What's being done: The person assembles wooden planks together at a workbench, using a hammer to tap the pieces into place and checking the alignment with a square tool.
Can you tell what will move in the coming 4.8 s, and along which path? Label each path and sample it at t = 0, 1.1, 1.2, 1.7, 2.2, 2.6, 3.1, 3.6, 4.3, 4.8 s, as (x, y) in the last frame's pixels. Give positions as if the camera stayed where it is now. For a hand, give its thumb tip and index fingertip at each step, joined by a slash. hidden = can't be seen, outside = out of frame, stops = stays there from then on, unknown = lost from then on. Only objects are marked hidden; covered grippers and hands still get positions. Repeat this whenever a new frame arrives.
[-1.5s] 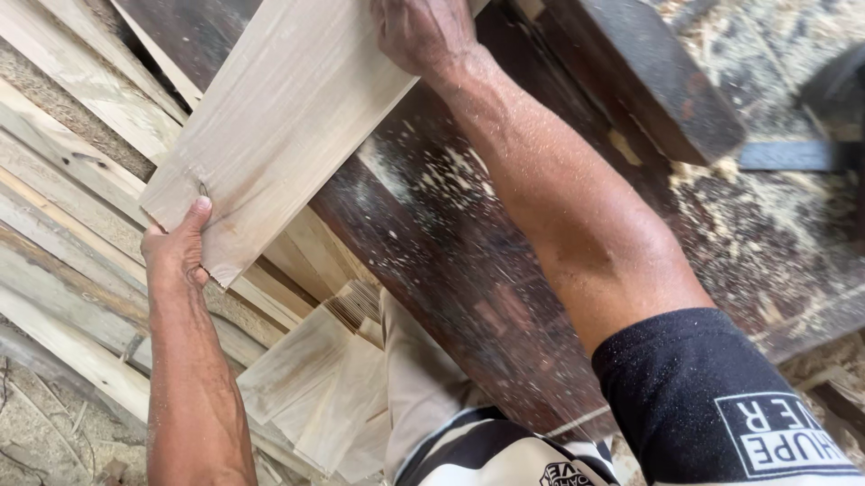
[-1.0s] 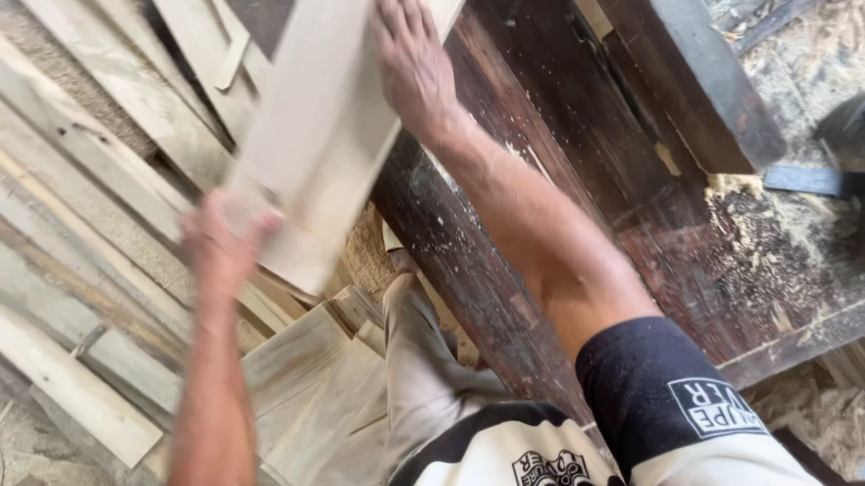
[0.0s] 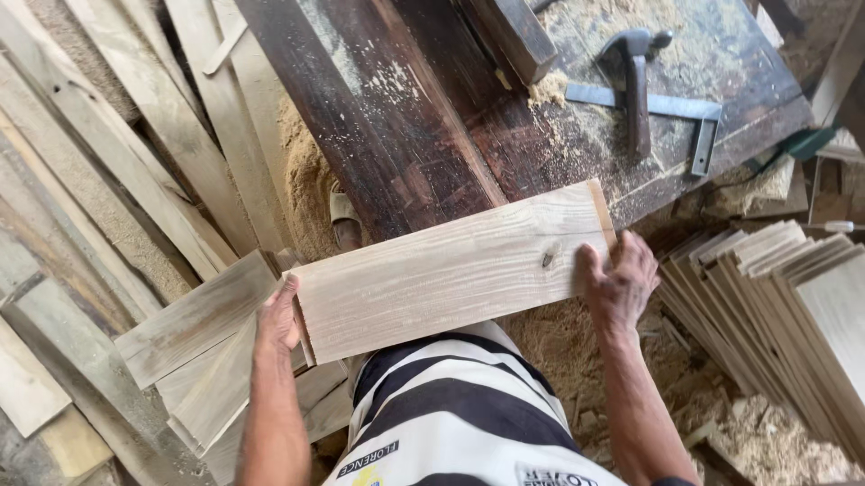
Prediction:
light wooden plank with notched ends: (453, 273) (573, 364) (571, 367) (540, 332) (462, 256) (464, 260) stops
claw hammer with brown handle: (637, 84) (637, 84) (637, 84) (637, 84) (637, 84) (637, 80) (682, 221) (710, 227) (695, 200) (653, 134)
left hand: (296, 274)/(299, 276) (529, 390)/(595, 305) (533, 374)/(592, 304) (370, 211)/(410, 237) (332, 202)/(318, 211) (600, 226)/(582, 178) (602, 244)/(589, 193) (601, 246)/(584, 197) (601, 239)/(585, 188) (577, 230)/(556, 187)
right hand: (578, 245)/(608, 237) (671, 425)/(669, 400) (666, 426)/(665, 398) (692, 381)/(674, 372) (623, 259)/(625, 269) (637, 123)/(661, 103) (671, 240)/(675, 242) (697, 255)/(698, 275) (676, 226)/(684, 240) (658, 208)/(663, 210)

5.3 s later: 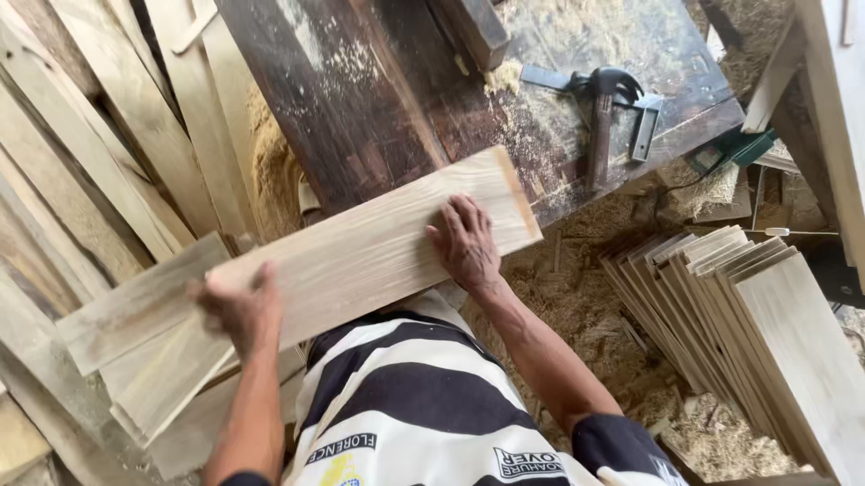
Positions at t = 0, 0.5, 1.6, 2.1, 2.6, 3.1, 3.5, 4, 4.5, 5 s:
light wooden plank with notched ends: (376, 251) (350, 176) (299, 84) (262, 54) (243, 48) (275, 254) (296, 271) (322, 239) (348, 236) (332, 243)
left hand: (275, 266)/(225, 274) (239, 230)/(218, 238) (195, 129)/(144, 132) (171, 77)/(115, 78) (119, 74)/(72, 68) (128, 288)/(129, 314) (151, 325)/(145, 344) (175, 238)/(173, 273) (230, 223)/(217, 253) (177, 301)/(176, 326)
right hand: (433, 226)/(447, 200) (403, 120)/(412, 88) (355, 37)/(365, 0) unknown

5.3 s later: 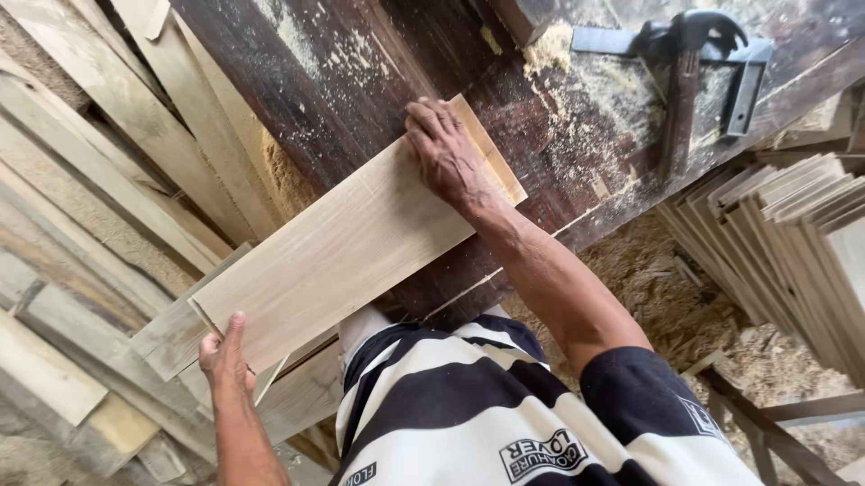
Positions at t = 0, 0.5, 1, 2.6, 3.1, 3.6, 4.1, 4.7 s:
light wooden plank with notched ends: (358, 240) (376, 169) (348, 122) (252, 64) (363, 101) (350, 230) (385, 189) (342, 123)
left hand: (239, 310)/(231, 324) (260, 262)/(255, 266) (228, 225)/(214, 241) (241, 227)/(237, 227) (364, 196)/(312, 174) (239, 259)/(275, 225) (317, 281)/(332, 267) (276, 230)/(286, 220)
right hand: (410, 141)/(407, 118) (446, 97)/(458, 66) (412, 49)/(421, 17) outside (372, 130)/(410, 86) (379, 245)/(379, 206) (423, 94)/(423, 81) (378, 20)/(381, 16)

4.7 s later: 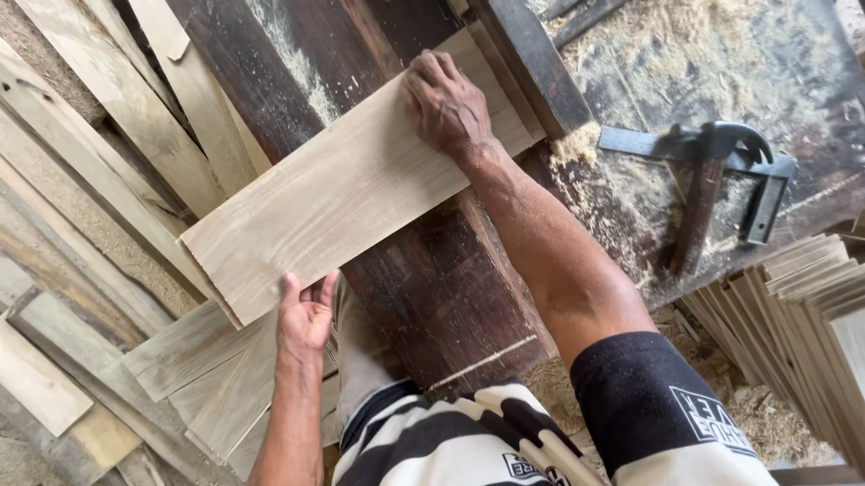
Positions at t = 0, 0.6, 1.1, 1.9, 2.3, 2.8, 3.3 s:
light wooden plank with notched ends: (362, 175) (312, 107) (275, 124) (420, 303) (377, 351) (208, 427) (211, 417)
left hand: (284, 272)/(295, 260) (227, 205)/(235, 196) (213, 229)/(223, 222) (361, 385)/(374, 367) (330, 413)/(353, 391) unknown

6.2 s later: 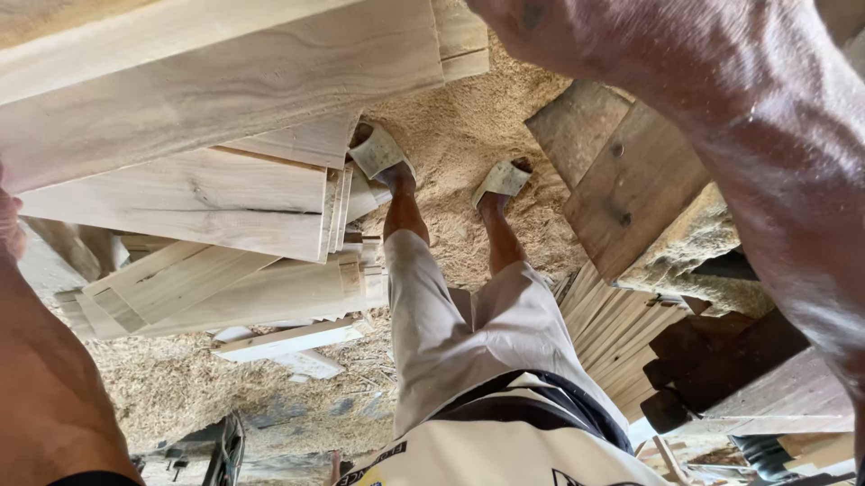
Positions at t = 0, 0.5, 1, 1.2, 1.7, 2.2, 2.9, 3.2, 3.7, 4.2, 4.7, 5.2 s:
light wooden plank with notched ends: (189, 34) (191, 54) (207, 43) (159, 187) (399, 360) (823, 322) outside outside outside (807, 389) stops
claw hammer with brown handle: hidden hidden hidden hidden outside outside outside outside outside (770, 401) (688, 291) (695, 289)
left hand: (19, 125)/(9, 93) outside/(5, 94) (7, 119)/outside (122, 155)/(87, 146) (333, 329)/(318, 262) (728, 276)/(609, 242) (834, 343)/outside (815, 326)/(830, 288) (801, 315)/(832, 296) (709, 383)/(681, 342) (666, 230)/(638, 219) (665, 223)/(632, 211)

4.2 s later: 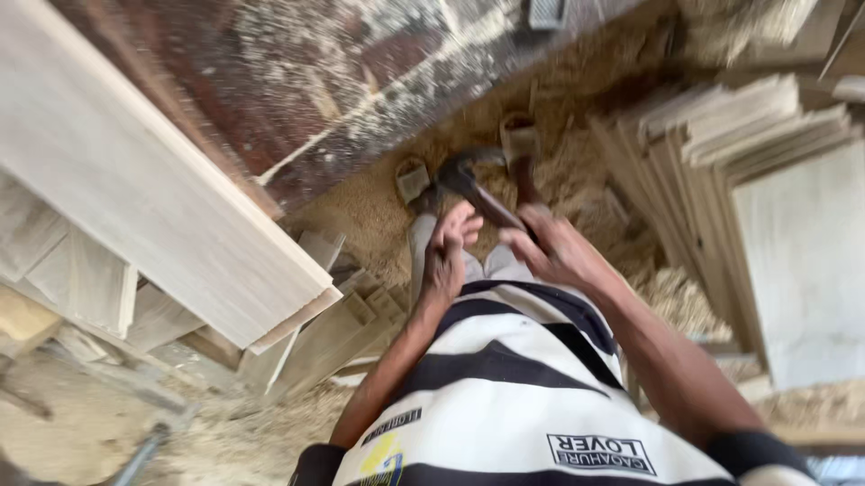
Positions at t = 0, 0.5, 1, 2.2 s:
claw hammer with brown handle: (489, 203) (444, 152) (449, 144) (439, 178)
left hand: (450, 228)/(469, 202) (413, 118)/(421, 125) (407, 114)/(411, 124) (444, 114)/(426, 124)
right hand: (498, 226)/(511, 234) (446, 166)/(450, 165) (447, 155)/(446, 156) (485, 133)/(456, 146)

